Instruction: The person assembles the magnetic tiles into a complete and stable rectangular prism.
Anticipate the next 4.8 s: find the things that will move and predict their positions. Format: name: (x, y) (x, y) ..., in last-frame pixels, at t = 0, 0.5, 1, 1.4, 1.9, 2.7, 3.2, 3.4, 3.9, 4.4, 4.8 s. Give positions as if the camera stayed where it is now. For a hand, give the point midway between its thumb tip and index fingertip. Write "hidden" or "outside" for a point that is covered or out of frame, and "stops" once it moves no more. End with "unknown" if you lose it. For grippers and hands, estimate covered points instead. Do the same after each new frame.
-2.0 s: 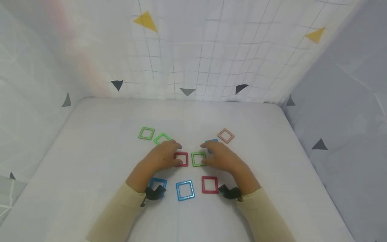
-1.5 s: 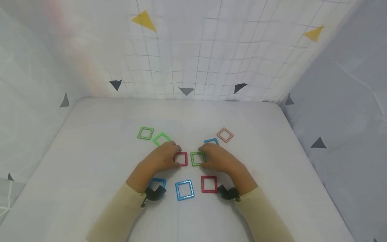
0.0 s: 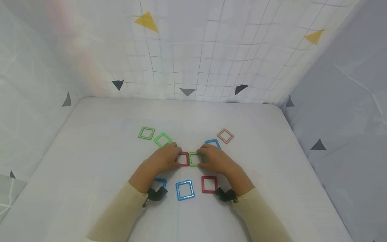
green square magnetic tile: (154, 168) (154, 168) (152, 168) (154, 167) (165, 156) (169, 153) (171, 152) (172, 152) stops
left hand: (185, 161) (171, 157) (165, 164) (166, 163) (174, 157) (178, 153) stops
right hand: (201, 160) (201, 160) (201, 159) (201, 160) (201, 160) (201, 160) (201, 160) (201, 160) (201, 160) (198, 159) (189, 177)

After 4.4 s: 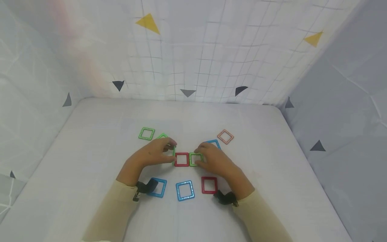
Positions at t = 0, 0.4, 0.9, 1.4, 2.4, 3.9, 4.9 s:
blue square magnetic tile: (185, 190) (185, 190) (185, 185) (186, 169) (184, 163) stops
red square magnetic tile: (209, 185) (209, 185) (209, 185) (209, 185) (209, 185) (209, 185) (204, 165)
right hand: (198, 159) (189, 177) (190, 178) (191, 166) (190, 162) (210, 175) (210, 162)

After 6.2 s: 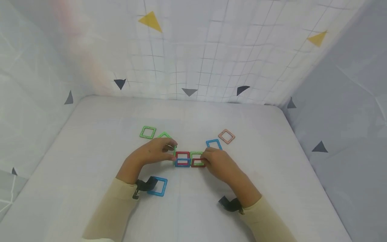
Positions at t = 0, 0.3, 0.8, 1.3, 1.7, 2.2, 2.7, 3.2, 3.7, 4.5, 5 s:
green square magnetic tile: (197, 158) (197, 158) (197, 158) (197, 158) (198, 159) (197, 165) (196, 166) stops
red square magnetic tile: (198, 163) (198, 162) (199, 163) (199, 163) (199, 163) (196, 169) (195, 171) stops
blue square magnetic tile: (214, 146) (214, 146) (214, 146) (214, 146) (214, 147) (214, 148) (210, 152) (205, 158) (201, 157) (194, 154) (189, 151)
right hand: (206, 162) (205, 162) (212, 155) (221, 143) (219, 142) (221, 143) (217, 151) (211, 158) (207, 157) (200, 154) (195, 151)

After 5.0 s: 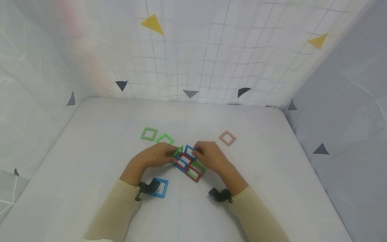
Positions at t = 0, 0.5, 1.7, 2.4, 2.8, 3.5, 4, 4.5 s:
orange square magnetic tile: (227, 138) (227, 138) (227, 139) (224, 143) (221, 149) (212, 159) (208, 162) (205, 162)
right hand: (196, 153) (194, 153) (238, 137) (235, 142) (230, 148) (221, 159) (217, 162) (214, 162)

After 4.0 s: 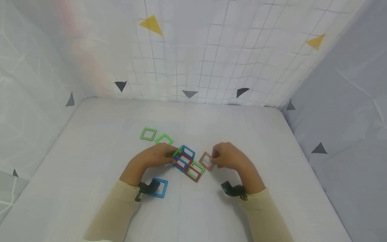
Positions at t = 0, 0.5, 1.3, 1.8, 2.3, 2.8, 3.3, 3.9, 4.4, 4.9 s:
red square magnetic tile: (184, 161) (184, 161) (184, 161) (184, 161) (186, 162) (193, 157) (199, 156) (203, 161) (204, 164) (204, 166)
green square magnetic tile: (178, 152) (178, 152) (178, 153) (178, 152) (179, 153) (192, 146) (202, 146) (211, 154) (213, 161) (213, 164)
blue square magnetic tile: (181, 164) (181, 164) (180, 165) (180, 165) (181, 166) (187, 156) (192, 152) (200, 155) (204, 157) (205, 158)
red square magnetic tile: (193, 174) (193, 174) (192, 175) (192, 175) (192, 176) (189, 171) (188, 165) (188, 163) (190, 159) (190, 158)
blue square magnetic tile: (189, 152) (189, 152) (188, 153) (189, 153) (189, 153) (200, 150) (207, 154) (211, 164) (208, 170) (205, 173)
orange square magnetic tile: (207, 161) (204, 161) (201, 162) (201, 163) (201, 164) (205, 165) (204, 169) (198, 174) (192, 173) (190, 173)
left hand: (182, 158) (182, 158) (182, 158) (181, 157) (181, 160) (189, 153) (193, 170) (190, 165) (188, 159) (187, 158)
right hand: (216, 162) (213, 162) (208, 164) (207, 160) (194, 148) (197, 147) (208, 149) (218, 162) (218, 171) (216, 175)

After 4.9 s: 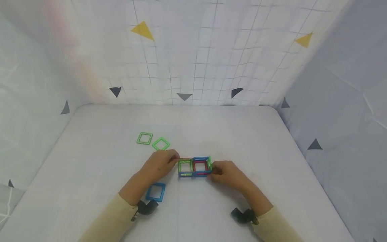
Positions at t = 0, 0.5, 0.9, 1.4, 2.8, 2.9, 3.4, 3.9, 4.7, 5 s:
blue square magnetic tile: (155, 192) (155, 192) (157, 190) (159, 191) (163, 177) (164, 176) (165, 171) (169, 168) (172, 167) (173, 166)
left hand: (183, 160) (172, 179) (169, 188) (167, 193) (173, 177) (174, 176) (173, 171) (176, 169) (179, 166) (179, 165)

